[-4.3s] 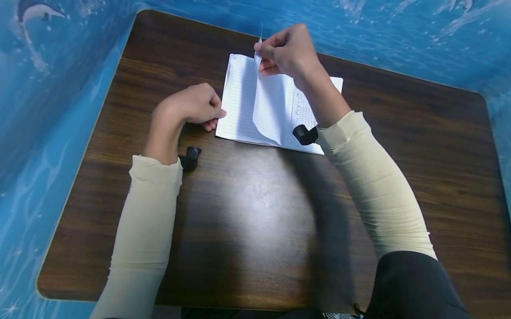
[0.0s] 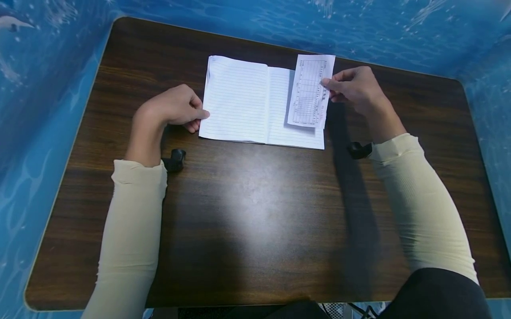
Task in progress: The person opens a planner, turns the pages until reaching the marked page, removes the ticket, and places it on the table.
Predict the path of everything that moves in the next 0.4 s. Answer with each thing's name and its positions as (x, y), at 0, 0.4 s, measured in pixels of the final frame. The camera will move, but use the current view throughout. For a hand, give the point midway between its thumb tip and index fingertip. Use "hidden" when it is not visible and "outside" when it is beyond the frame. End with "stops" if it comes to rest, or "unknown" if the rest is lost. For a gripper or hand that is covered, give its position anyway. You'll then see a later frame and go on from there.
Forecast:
printed paper ticket: (311, 90) (323, 92)
right hand: (318, 83) (329, 84)

